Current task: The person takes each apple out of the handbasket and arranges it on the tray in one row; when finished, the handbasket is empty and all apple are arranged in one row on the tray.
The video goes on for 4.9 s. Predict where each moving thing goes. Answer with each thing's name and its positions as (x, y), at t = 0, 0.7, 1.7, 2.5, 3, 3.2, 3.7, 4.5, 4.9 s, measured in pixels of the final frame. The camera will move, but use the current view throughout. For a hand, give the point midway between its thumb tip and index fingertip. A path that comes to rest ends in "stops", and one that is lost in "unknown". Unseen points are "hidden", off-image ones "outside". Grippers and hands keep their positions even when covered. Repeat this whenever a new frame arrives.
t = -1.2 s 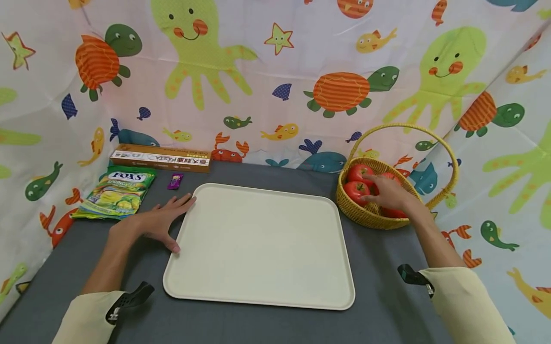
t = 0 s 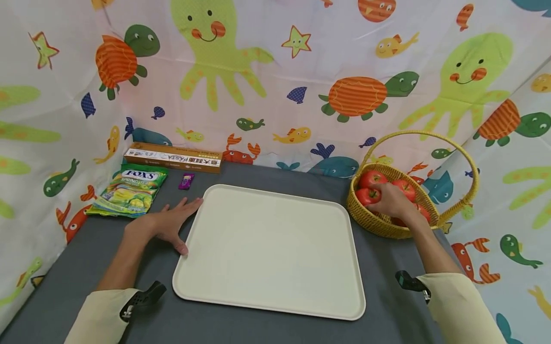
red apple: (368, 197) (375, 190) (325, 182) (250, 201) (221, 206) (212, 210) stops
right hand: (366, 196) (372, 188) (324, 181) (252, 201) (222, 206) (214, 210) (208, 211) (212, 207) (214, 205)

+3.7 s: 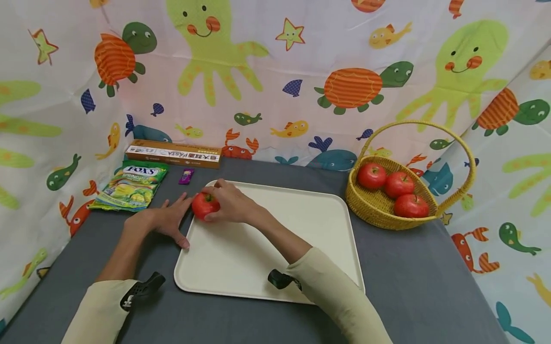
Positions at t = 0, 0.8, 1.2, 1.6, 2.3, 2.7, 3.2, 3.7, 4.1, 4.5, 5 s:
right hand: (207, 204) (210, 201) (212, 198) (234, 189) (299, 168) (329, 162) (358, 162) (373, 169) (372, 173) stops

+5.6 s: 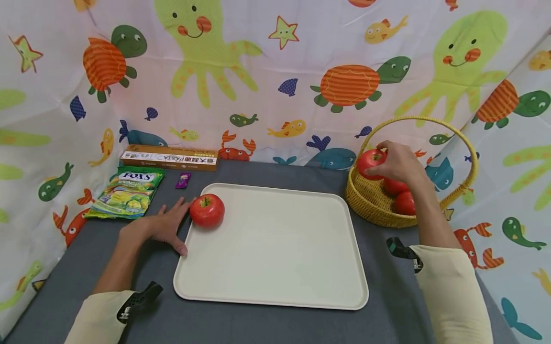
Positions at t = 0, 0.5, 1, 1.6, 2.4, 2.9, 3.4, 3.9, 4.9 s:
red apple: (372, 164) (354, 157) (309, 179) (263, 203) (250, 211) stops
right hand: (371, 160) (352, 155) (308, 177) (263, 202) (249, 209) (250, 212) (252, 204) (263, 195) (295, 173)

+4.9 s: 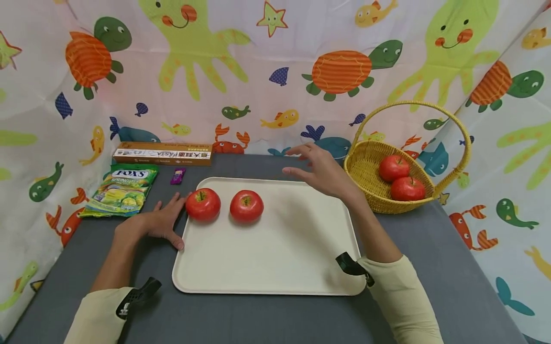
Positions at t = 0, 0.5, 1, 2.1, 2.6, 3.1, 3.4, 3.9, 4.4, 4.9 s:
red apple: (394, 169) (394, 169) (394, 169) (393, 169) (392, 170) (390, 169) (389, 159) (385, 156) (361, 164) (320, 189)
right hand: (288, 164) (321, 148) (349, 140) (392, 162) (390, 164) (386, 164) (385, 155) (380, 150) (357, 162) (318, 188)

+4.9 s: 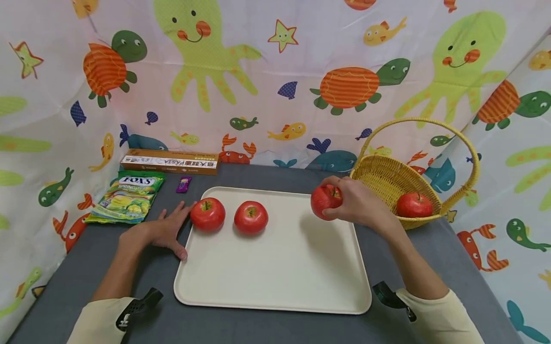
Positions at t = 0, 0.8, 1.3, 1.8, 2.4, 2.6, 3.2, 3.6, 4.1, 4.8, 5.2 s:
red apple: (326, 202) (299, 221) stops
red apple: (414, 206) (414, 206) (414, 206) (414, 206) (414, 206) (414, 206) (414, 206) (414, 206) (414, 206) (408, 203) (407, 198)
right hand: (324, 201) (296, 222) (298, 223) (308, 214) (337, 197) (341, 196) (373, 181) (390, 186) (402, 193) (403, 199) (403, 193)

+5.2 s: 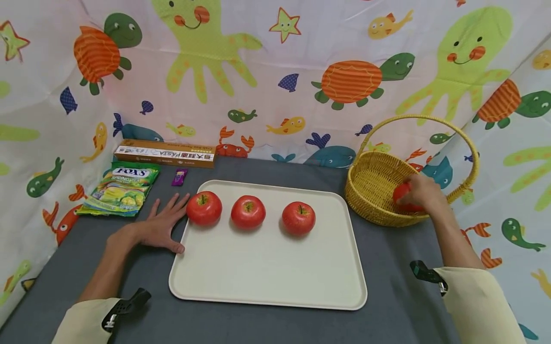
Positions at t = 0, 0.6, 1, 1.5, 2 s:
red apple: (407, 197) (394, 187) (359, 201) (338, 219) (339, 223)
right hand: (401, 191) (388, 183) (354, 199) (333, 217) (333, 222)

